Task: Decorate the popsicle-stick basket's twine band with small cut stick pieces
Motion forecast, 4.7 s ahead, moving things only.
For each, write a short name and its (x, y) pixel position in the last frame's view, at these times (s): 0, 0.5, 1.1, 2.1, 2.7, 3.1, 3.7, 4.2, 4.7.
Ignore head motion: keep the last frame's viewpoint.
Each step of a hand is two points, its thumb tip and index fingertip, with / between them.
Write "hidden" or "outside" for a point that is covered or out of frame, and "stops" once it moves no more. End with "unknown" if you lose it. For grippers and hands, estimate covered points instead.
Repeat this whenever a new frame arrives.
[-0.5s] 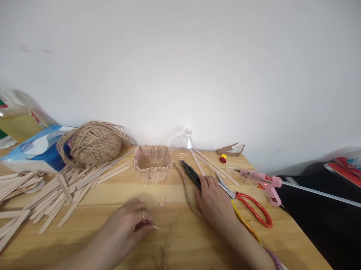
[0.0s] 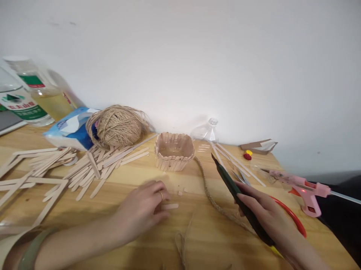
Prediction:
dark green utility knife: (240, 198) (220, 204) (192, 212) (178, 213) stops
short popsicle stick piece: (170, 206) (171, 200) (169, 196) stops
left hand: (167, 208)/(169, 205) (166, 200)/(166, 207) (166, 197)/(165, 207) (166, 199)/(161, 207) (163, 200)/(162, 208) (165, 197)/(163, 203) stops

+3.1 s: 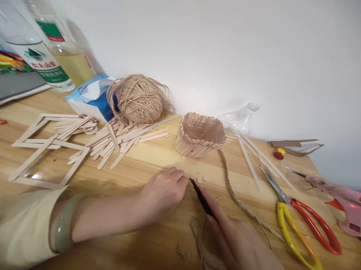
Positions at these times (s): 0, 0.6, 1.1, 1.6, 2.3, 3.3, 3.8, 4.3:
dark green utility knife: (205, 203) (206, 205) (205, 204) (205, 204) (204, 204) (294, 190) (296, 204) (325, 214)
short popsicle stick piece: (187, 180) (188, 180) (189, 181) (188, 180) (188, 179) (200, 189) (200, 193) (204, 191)
left hand: (185, 183)/(181, 188) (185, 184)/(182, 189) (187, 184)/(182, 190) (187, 184)/(181, 190) (185, 183)/(182, 188) (194, 188)/(192, 194) (200, 194)/(196, 199) (202, 194)/(200, 196)

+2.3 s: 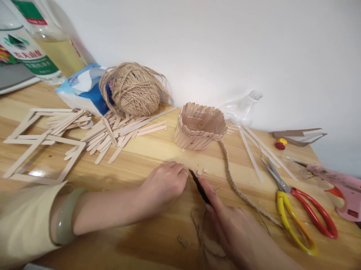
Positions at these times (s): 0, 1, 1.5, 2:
dark green utility knife: (204, 195) (294, 179) (295, 192) (324, 200)
short popsicle stick piece: (187, 172) (200, 181) (200, 185) (204, 183)
left hand: (185, 176)/(181, 181) (194, 180)/(192, 186) (199, 186)/(196, 190) (202, 185)/(200, 188)
right hand: (212, 208)/(198, 176) (297, 187)/(294, 170) (310, 230)/(306, 213) (354, 235)/(337, 213)

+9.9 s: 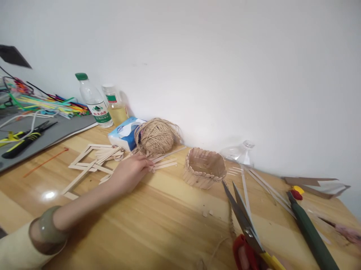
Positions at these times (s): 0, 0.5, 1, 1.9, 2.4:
scissors with red and yellow handles: hidden hidden (268, 251) (265, 237) (265, 236)
left hand: (148, 165)/(152, 166) (149, 176)/(148, 182) (170, 181)/(167, 185) (193, 202)/(194, 199) (192, 214)/(190, 212)

